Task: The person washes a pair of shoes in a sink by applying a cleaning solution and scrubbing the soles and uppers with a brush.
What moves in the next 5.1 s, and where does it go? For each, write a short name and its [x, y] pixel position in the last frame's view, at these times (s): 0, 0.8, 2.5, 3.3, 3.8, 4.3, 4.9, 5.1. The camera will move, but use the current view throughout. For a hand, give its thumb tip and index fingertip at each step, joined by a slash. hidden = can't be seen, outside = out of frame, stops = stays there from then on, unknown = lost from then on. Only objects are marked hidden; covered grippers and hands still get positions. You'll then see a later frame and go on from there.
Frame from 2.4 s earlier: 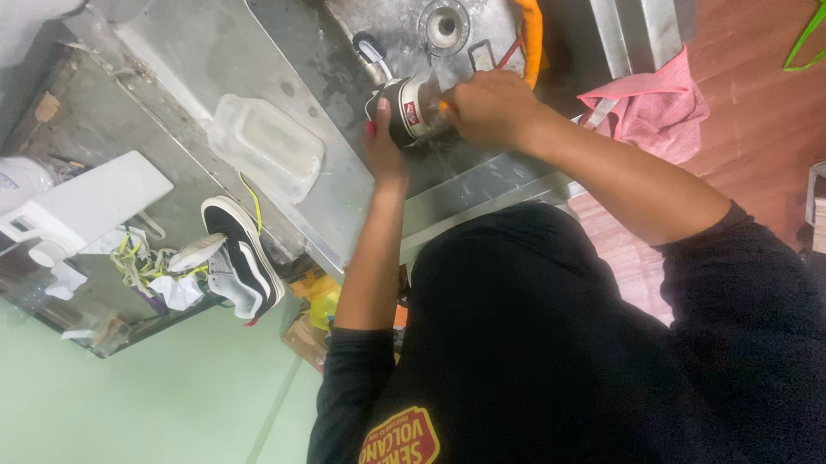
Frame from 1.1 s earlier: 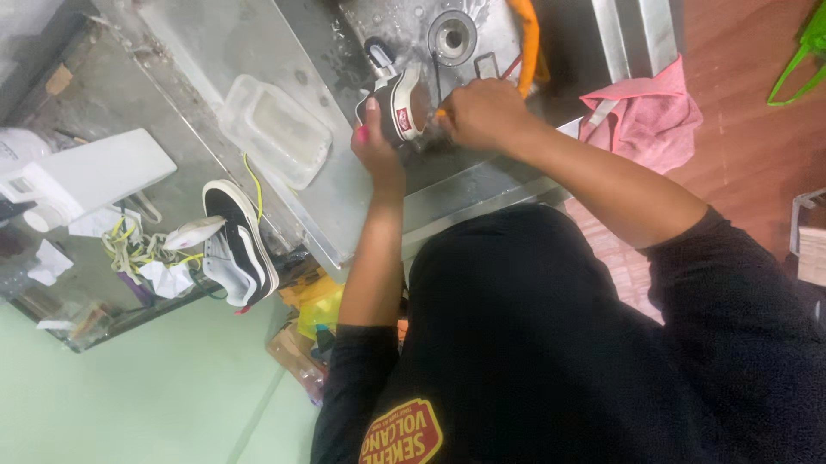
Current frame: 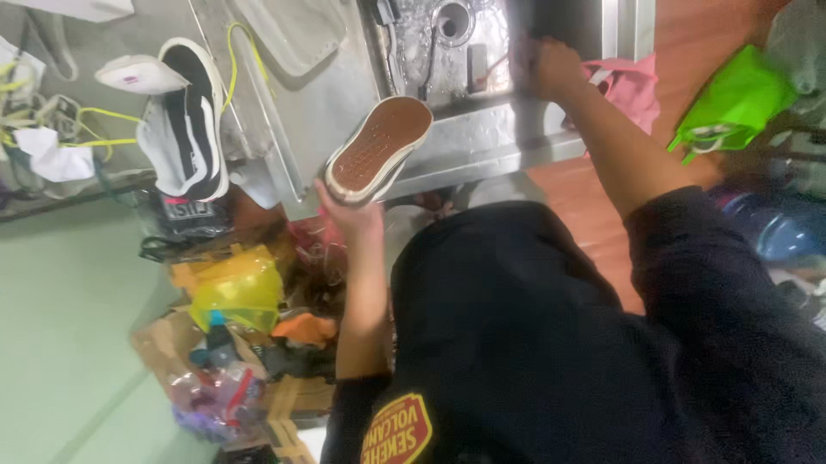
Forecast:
black sneaker with brown sole: [377, 150] [395, 189] [391, 151] [371, 122] [386, 118] [395, 117] [398, 125] [398, 124]
red toothbrush: [494, 66] [476, 40] outside [319, 3] [395, 45] [411, 116] [422, 137] [413, 103]
left hand: [328, 176]/[335, 159] [338, 199]/[350, 189] [322, 168]/[337, 156] [356, 144]/[337, 131] [382, 158]/[352, 129] [415, 172]/[363, 135] [416, 181]/[365, 137] [420, 178]/[366, 138]
right hand: [519, 55]/[522, 54] [480, 33]/[476, 38] outside/[477, 2] [342, 13]/[312, 2] [403, 63]/[394, 57] [422, 138]/[413, 118] [424, 155]/[421, 135] [419, 126]/[418, 111]

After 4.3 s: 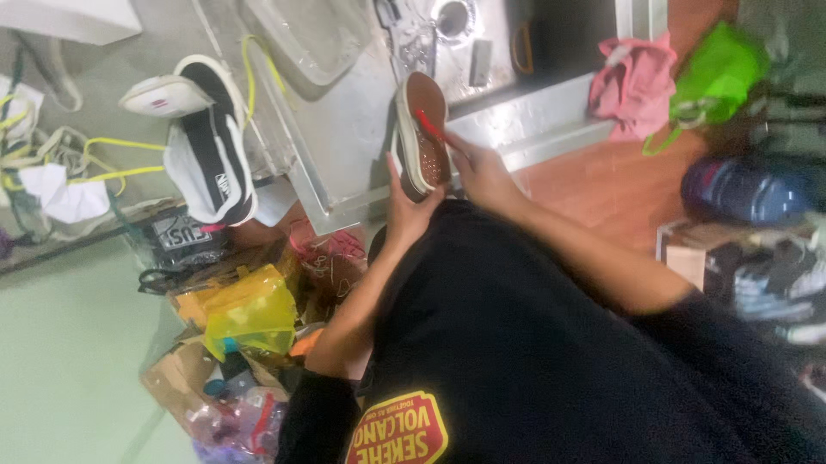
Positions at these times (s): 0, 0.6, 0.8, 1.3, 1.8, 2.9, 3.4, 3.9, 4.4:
red toothbrush: [435, 131] [447, 153] [434, 119] [440, 137] [444, 154] [448, 161] [441, 134] [431, 119] [443, 134]
right hand: [454, 154]/[441, 133] [456, 170]/[449, 150] [447, 142]/[443, 125] [453, 161]/[446, 140] [454, 176]/[446, 153] [466, 184]/[454, 160] [459, 165]/[448, 141] [443, 149]/[432, 125] [460, 158]/[447, 135]

